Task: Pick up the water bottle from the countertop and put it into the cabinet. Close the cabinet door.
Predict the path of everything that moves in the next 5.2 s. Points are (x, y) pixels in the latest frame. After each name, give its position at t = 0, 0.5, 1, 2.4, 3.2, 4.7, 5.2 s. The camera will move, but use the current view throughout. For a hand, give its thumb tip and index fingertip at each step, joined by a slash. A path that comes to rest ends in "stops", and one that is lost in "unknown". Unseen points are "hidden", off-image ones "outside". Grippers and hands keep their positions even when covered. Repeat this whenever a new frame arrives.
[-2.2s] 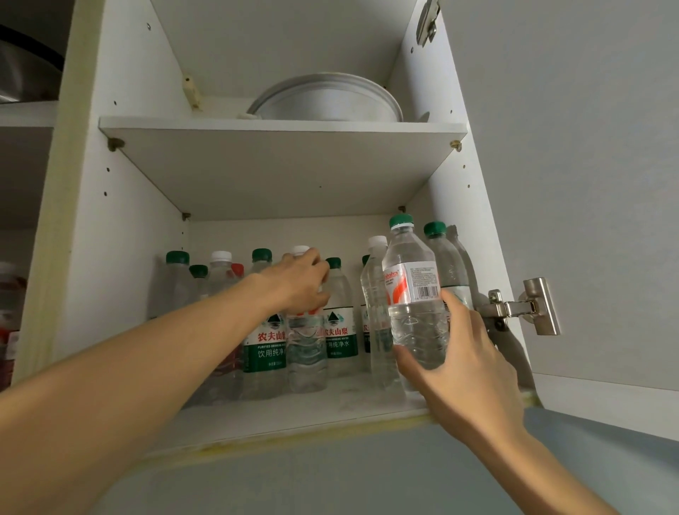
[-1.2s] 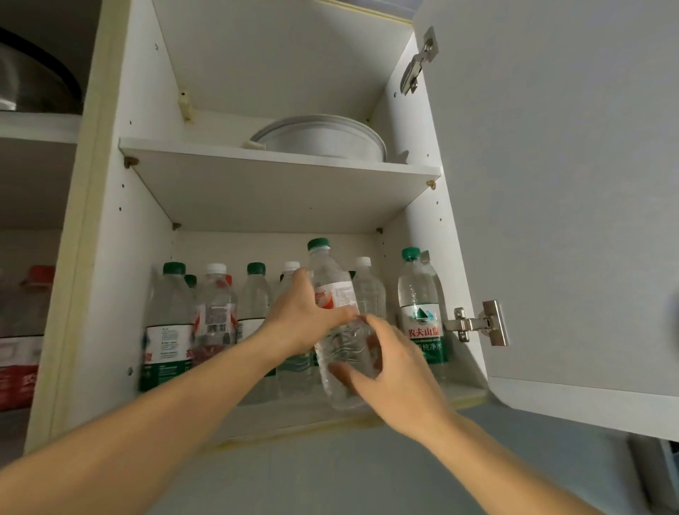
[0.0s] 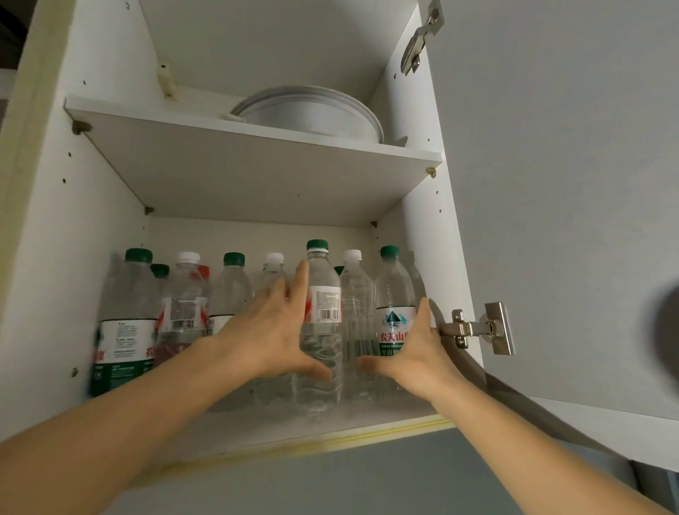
left hand: (336, 377)/(308, 255) (327, 385)/(317, 270) (333, 386)/(324, 274) (310, 371)/(314, 284) (380, 362)/(367, 286) unknown
right hand: (348, 362)/(414, 294) (352, 365)/(413, 296) (352, 363)/(421, 295) (396, 365)/(409, 303) (400, 367)/(409, 301) unknown

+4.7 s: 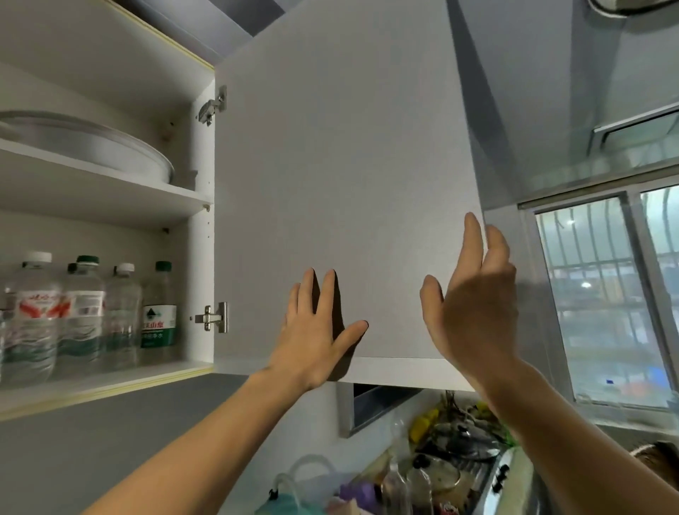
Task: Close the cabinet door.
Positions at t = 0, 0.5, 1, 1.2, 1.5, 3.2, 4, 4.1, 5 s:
grey cabinet door, right-hinged: (345, 191) (303, 182) (35, 181) outside (24, 191) hidden hidden hidden (30, 189)
left hand: (363, 319)/(329, 267) (316, 285)/(290, 209) outside outside outside unknown
right hand: (431, 278)/(472, 219) (420, 249)/(429, 177) outside outside outside unknown

